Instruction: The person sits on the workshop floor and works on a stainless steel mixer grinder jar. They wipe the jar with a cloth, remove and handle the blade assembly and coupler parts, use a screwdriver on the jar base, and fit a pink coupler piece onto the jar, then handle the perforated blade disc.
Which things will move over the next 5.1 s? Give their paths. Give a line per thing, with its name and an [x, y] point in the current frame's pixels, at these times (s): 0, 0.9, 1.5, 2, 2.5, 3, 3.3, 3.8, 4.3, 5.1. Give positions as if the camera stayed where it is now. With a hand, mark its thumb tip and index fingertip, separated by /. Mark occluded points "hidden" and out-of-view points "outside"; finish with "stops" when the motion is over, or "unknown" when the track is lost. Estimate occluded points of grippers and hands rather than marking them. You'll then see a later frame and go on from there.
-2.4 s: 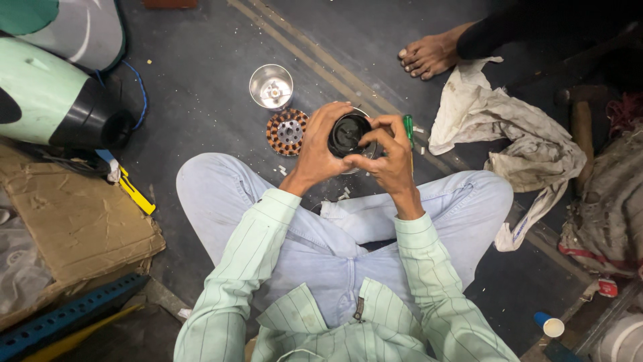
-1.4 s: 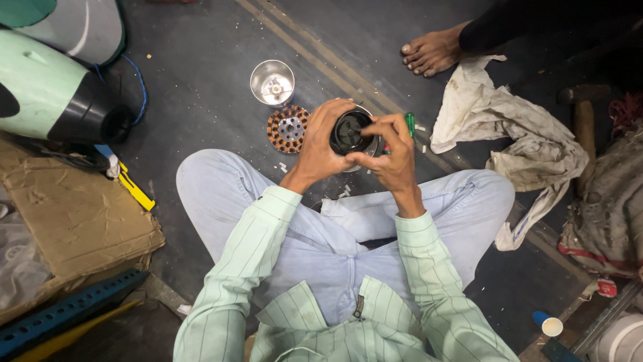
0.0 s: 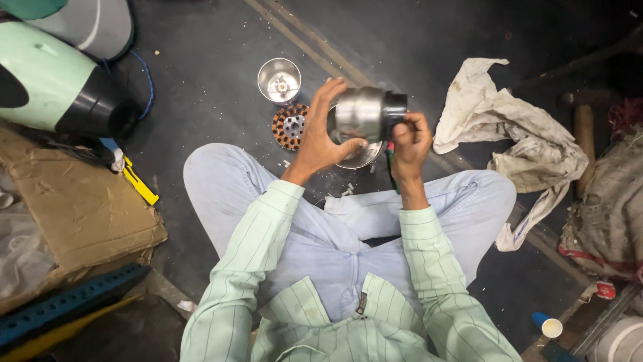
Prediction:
small steel jar with black base: [368, 115] [287, 67] [284, 89] stops
large steel jar with pink base: [357, 151] [357, 151] [357, 151] [381, 134] [350, 142] [365, 141] [363, 147] [361, 149] stops
left hand: [369, 145]/[345, 86] [302, 83]/[282, 33] [330, 101]/[309, 81] [332, 97]/[349, 87] [372, 143]/[367, 105] [375, 154]/[374, 118] [371, 167]/[366, 110] [366, 167]/[354, 142] [364, 165]/[343, 140] [363, 164]/[343, 138]
right hand: [395, 127]/[400, 113] [398, 135]/[399, 133] [382, 142]/[391, 129] [391, 143]/[384, 130] [411, 134]/[413, 126] [407, 137]/[407, 132] [390, 143]/[393, 130] [368, 166]/[375, 139] [367, 167]/[371, 142] [364, 169]/[369, 149]

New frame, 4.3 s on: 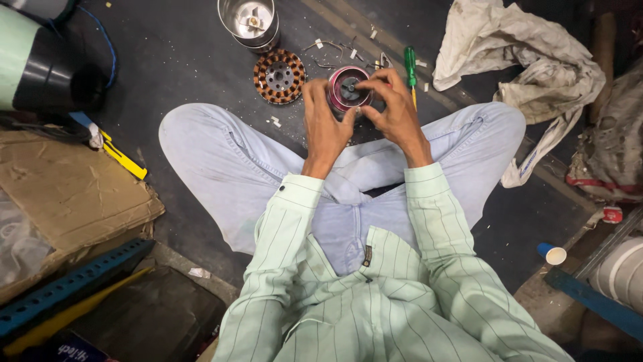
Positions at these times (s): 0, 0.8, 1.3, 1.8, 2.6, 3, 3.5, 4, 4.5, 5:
left hand: [356, 110]/[330, 83] [356, 108]/[330, 80] [357, 107]/[330, 81] [351, 109]/[330, 66] [354, 112]/[339, 77] [357, 112]/[337, 82] [356, 112]/[343, 75] [354, 113]/[341, 75] [352, 115]/[331, 66] [357, 113]/[322, 66]

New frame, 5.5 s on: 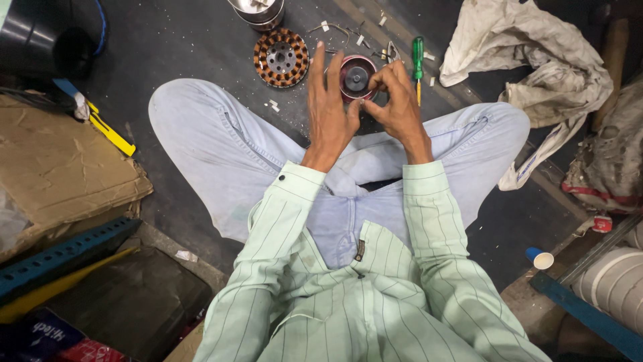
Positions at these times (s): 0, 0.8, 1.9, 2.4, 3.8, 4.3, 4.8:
large steel jar with pink base: [358, 83] [350, 72] [367, 90] [352, 83] [370, 102] [366, 85] [357, 75]
pliers with red and green handles: [395, 84] [395, 84] [395, 84] [395, 84] [395, 84] [395, 84] [400, 96]
steel mixer blade: hidden hidden [344, 92] hidden hidden [344, 81] [329, 73]
left hand: [358, 103]/[340, 51] [329, 77]/[289, 45] [307, 66]/[332, 68] [301, 55]/[311, 58] [324, 63]/[331, 71] [308, 54]/[326, 54] [293, 57]/[311, 47]
right hand: [362, 104]/[371, 79] [352, 77]/[372, 40] [385, 82]/[380, 71] [394, 75]/[390, 72] [371, 87]/[361, 80] [440, 71]/[436, 72] [392, 96]/[406, 80]

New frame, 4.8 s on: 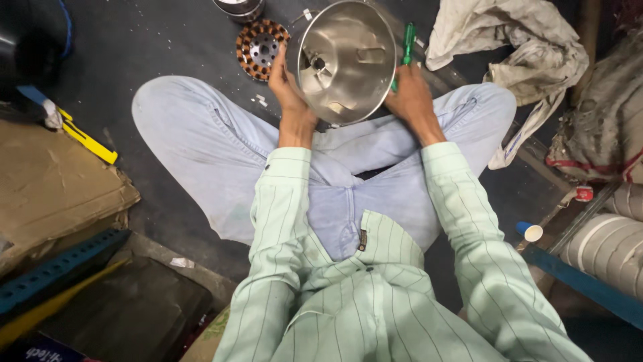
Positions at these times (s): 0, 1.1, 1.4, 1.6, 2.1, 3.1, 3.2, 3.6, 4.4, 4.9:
large steel jar with pink base: [346, 63] [347, 68] [347, 75] [344, 73] [368, 67] [346, 85] [344, 82] [344, 83] [344, 84] [352, 60]
pliers with red and green handles: [398, 80] [382, 62] [383, 73] [381, 74] [416, 82] [390, 85] [388, 83] [390, 87] [403, 82] [429, 65]
steel mixer blade: [318, 63] [341, 70] hidden hidden hidden hidden hidden hidden hidden hidden
left hand: [279, 48]/[297, 37] [289, 49]/[303, 47] [290, 50]/[307, 48] [288, 53]/[300, 51] [311, 48]/[323, 46] [313, 71]/[310, 67] [308, 76]/[308, 68] [302, 81]/[312, 71] [301, 58]/[315, 55] [315, 45]/[323, 52]
right hand: [381, 83]/[394, 66] [410, 76]/[412, 62] [410, 85]/[409, 71] [405, 88]/[401, 73] [425, 108]/[413, 82] [399, 98]/[391, 88] [396, 91]/[387, 82] [399, 98]/[388, 86] [411, 101]/[396, 83] [382, 62]/[383, 42]

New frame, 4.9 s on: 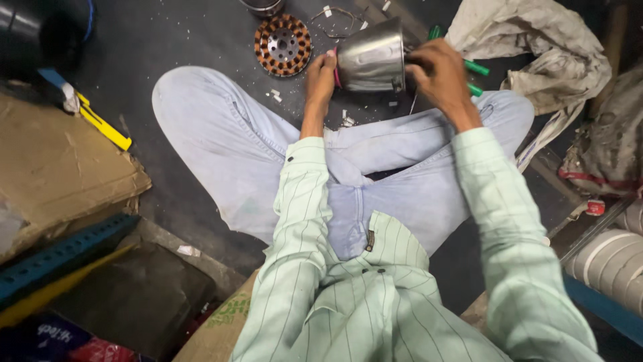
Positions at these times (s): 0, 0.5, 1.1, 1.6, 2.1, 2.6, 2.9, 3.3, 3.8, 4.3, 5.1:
large steel jar with pink base: [369, 59] [370, 75] [357, 68] [359, 68] [368, 63] [368, 68] [365, 80] [375, 72] [377, 75] [381, 78] [385, 79]
left hand: [333, 42]/[340, 50] [332, 55]/[333, 46] [314, 49]/[319, 45] [315, 48]/[320, 45] [321, 51]/[332, 52] [312, 48]/[328, 39] [317, 50]/[335, 44] [318, 45]/[335, 40] [328, 54]/[335, 67] [340, 53]/[335, 66] [358, 57]/[329, 53]
right hand: [401, 64]/[403, 43] [368, 58]/[360, 52] [346, 70]/[352, 59] [352, 68]/[356, 50] [357, 65]/[352, 61] [349, 63]/[359, 57] [347, 65]/[359, 72] [364, 66]/[364, 55] [381, 55]/[379, 48] [375, 77]/[375, 71] [367, 80]/[369, 76]

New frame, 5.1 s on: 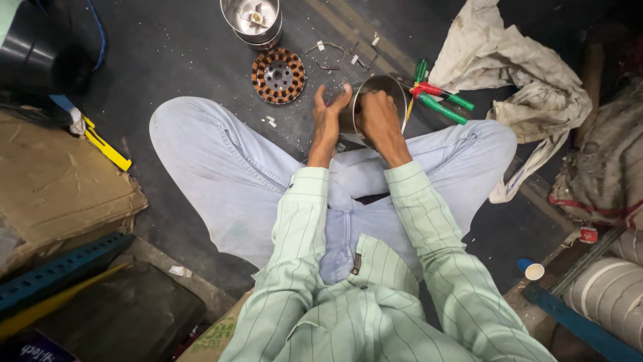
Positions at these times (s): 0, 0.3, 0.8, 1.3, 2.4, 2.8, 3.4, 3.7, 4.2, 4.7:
large steel jar with pink base: [374, 109] [365, 114] [354, 102] [340, 110] stops
steel mixer blade: hidden hidden [385, 83] [377, 98] [358, 74] [349, 92] [350, 98] [344, 100] [351, 96] [354, 93]
left hand: [348, 89]/[322, 83] [353, 99]/[341, 80] [330, 83]/[328, 76] [361, 110]/[370, 80] [360, 78]/[359, 74] [345, 94]/[347, 92] [342, 105]/[344, 93] [336, 106]/[339, 97] [343, 106]/[345, 95] [347, 102]/[351, 89]
right hand: [358, 109]/[360, 105] [350, 113]/[353, 106] [386, 91]/[389, 83] [386, 98]/[384, 89] [364, 85]/[366, 72] [354, 105]/[356, 91] [353, 106]/[357, 93] [354, 107]/[352, 99] [362, 97]/[361, 95] [365, 99]/[365, 90]

